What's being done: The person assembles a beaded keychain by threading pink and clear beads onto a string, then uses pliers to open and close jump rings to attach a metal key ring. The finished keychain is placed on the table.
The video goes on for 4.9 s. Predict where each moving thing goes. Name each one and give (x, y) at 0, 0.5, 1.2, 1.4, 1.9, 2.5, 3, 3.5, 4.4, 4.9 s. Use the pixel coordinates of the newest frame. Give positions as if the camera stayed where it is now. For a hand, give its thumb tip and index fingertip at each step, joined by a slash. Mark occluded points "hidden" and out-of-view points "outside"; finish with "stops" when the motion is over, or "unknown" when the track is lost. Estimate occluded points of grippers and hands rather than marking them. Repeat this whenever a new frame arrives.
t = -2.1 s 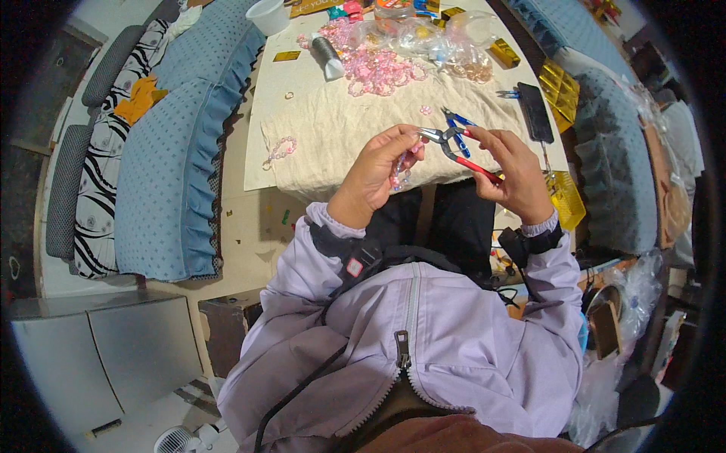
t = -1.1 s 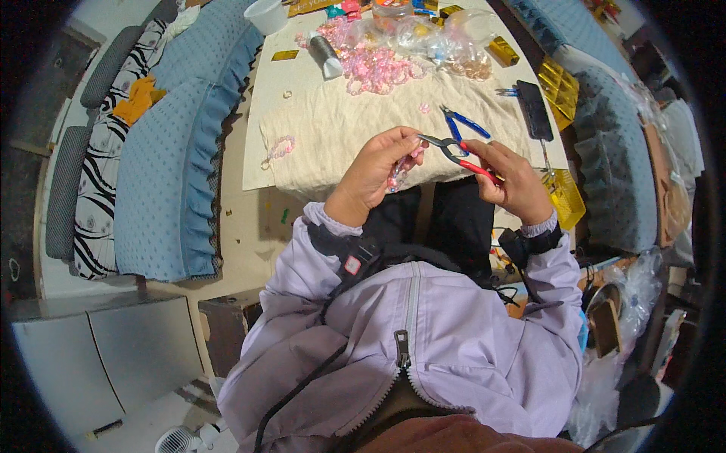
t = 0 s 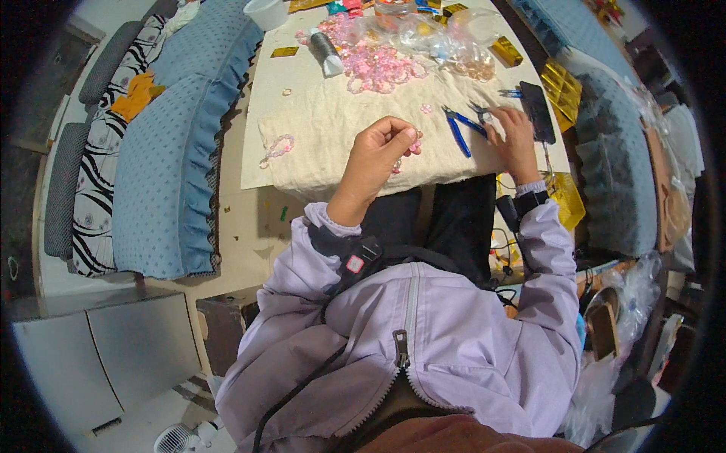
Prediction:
red-handled pliers: (485, 117) (490, 124) (488, 119) (489, 119) (492, 119) (506, 112) (446, 142) (447, 145) (498, 119) (499, 124)
pink beaded keychain: (408, 152) (412, 157) (407, 143) (409, 144) (407, 141) (390, 166) (393, 166) (396, 170) (355, 80) hidden
left hand: (411, 131)/(414, 135) (415, 136)/(419, 141) (405, 131)/(410, 133) (405, 131)/(410, 132) (406, 133)/(407, 130) (392, 130)/(404, 131) (399, 133)/(409, 133) (405, 136)/(412, 135) (348, 67)/(354, 65) (282, 149)/(280, 133)
right hand: (489, 123)/(491, 105) (428, 143)/(427, 135) (496, 138)/(505, 115) (501, 146)/(512, 122) (502, 137)/(510, 118) (504, 127)/(503, 106) (454, 154)/(451, 119) (453, 160)/(452, 129) (493, 128)/(507, 111) (424, 107)/(425, 101)

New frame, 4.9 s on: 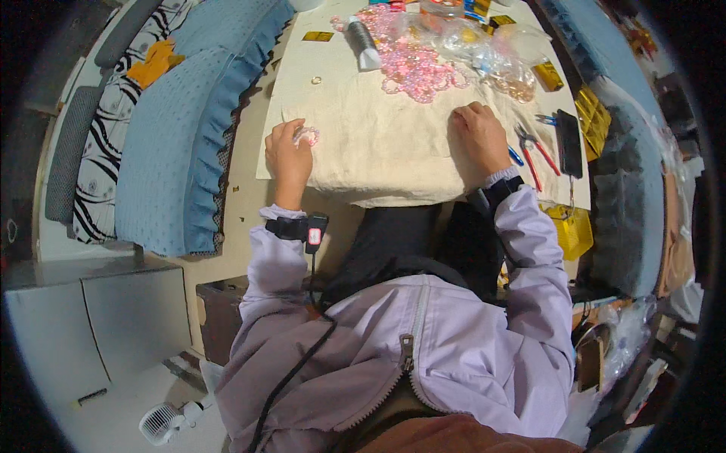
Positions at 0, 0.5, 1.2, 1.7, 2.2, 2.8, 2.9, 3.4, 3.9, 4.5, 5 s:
pink beaded keychain: (306, 137) (286, 149) (387, 213) (422, 184) (414, 178) (420, 175) (418, 176) (416, 193) (421, 187) (417, 152) (418, 148)
left hand: (304, 140)/(303, 123) (311, 138)/(304, 135) (398, 155)/(404, 152) (389, 152)/(391, 148) (380, 113)/(384, 117) (394, 113)/(399, 117) (394, 111)/(401, 118) (426, 136)/(437, 126) (426, 145)/(442, 135) (416, 163)/(423, 168) (406, 150)/(410, 153)
right hand: (460, 120)/(461, 112) (455, 128)/(454, 125) (411, 145)/(410, 144) (437, 140)/(434, 139) (432, 158)/(427, 158) (435, 165)/(428, 164) (432, 172)/(424, 167) (433, 147)/(428, 129) (435, 143)/(437, 136) (426, 118)/(429, 115) (463, 118)/(460, 111)

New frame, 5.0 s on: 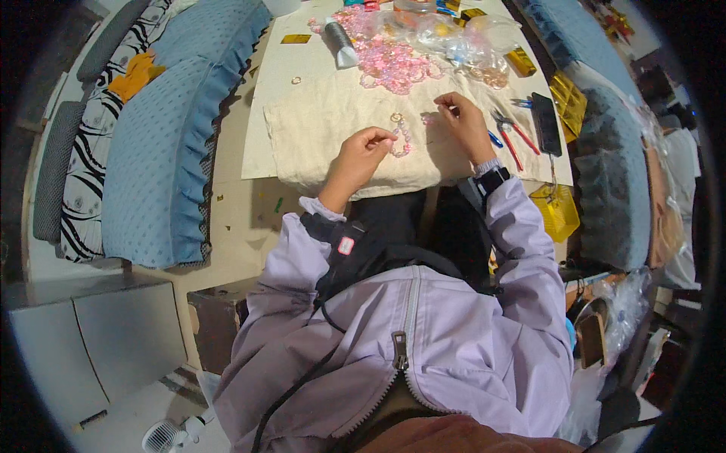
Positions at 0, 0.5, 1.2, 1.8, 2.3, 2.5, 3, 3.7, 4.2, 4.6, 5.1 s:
small pink flower charm: (427, 119) (426, 120) (419, 123) (388, 133) hidden hidden hidden (384, 134) (384, 134) (386, 136) hidden
left hand: (387, 141)/(392, 144) (371, 110)/(372, 103) (378, 109)/(373, 107) (360, 120)/(358, 114) (397, 134)/(394, 128) (396, 137)/(391, 133) (394, 137)/(387, 136) (354, 124)/(353, 115) (377, 126)/(375, 116) (399, 137)/(393, 129) (401, 118)/(402, 118)
right hand: (440, 107)/(437, 101) (425, 121)/(430, 116) (421, 125)/(428, 121) (400, 126)/(400, 122) (399, 115)/(393, 114) (402, 115)/(402, 111) (406, 108)/(411, 108) (414, 105)/(410, 100) (405, 115)/(401, 111) (406, 107)/(406, 108) (406, 105)/(402, 103)

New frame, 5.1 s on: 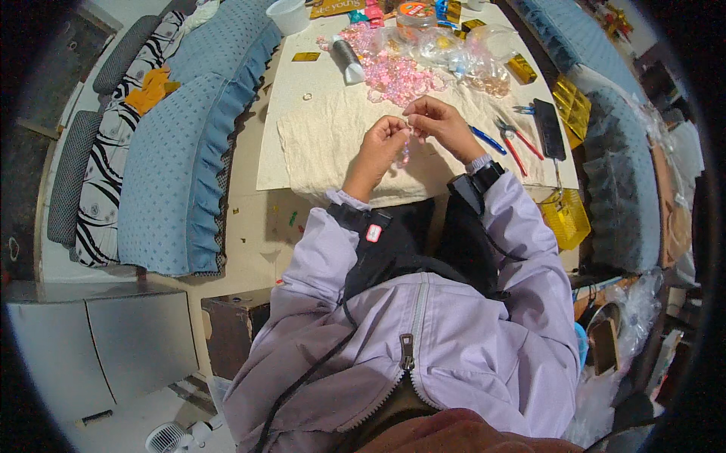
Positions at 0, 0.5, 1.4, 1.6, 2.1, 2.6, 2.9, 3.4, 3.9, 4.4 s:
left hand: (407, 130)/(408, 130) (406, 127)/(411, 133) (413, 141)/(419, 141) (409, 134)/(418, 137) (413, 135)/(412, 136) (410, 149)/(409, 141) (413, 158)/(407, 144) (401, 163)/(400, 151) (396, 161)/(396, 145) (399, 169)/(394, 145)
right hand: (410, 118)/(407, 115) (420, 127)/(414, 126) (418, 122)/(417, 122) (418, 122)/(417, 123) (413, 124)/(417, 123) (416, 121)/(415, 120) (422, 123)/(419, 120) (420, 141)/(415, 134) (421, 130)/(416, 127) (420, 138)/(417, 130)

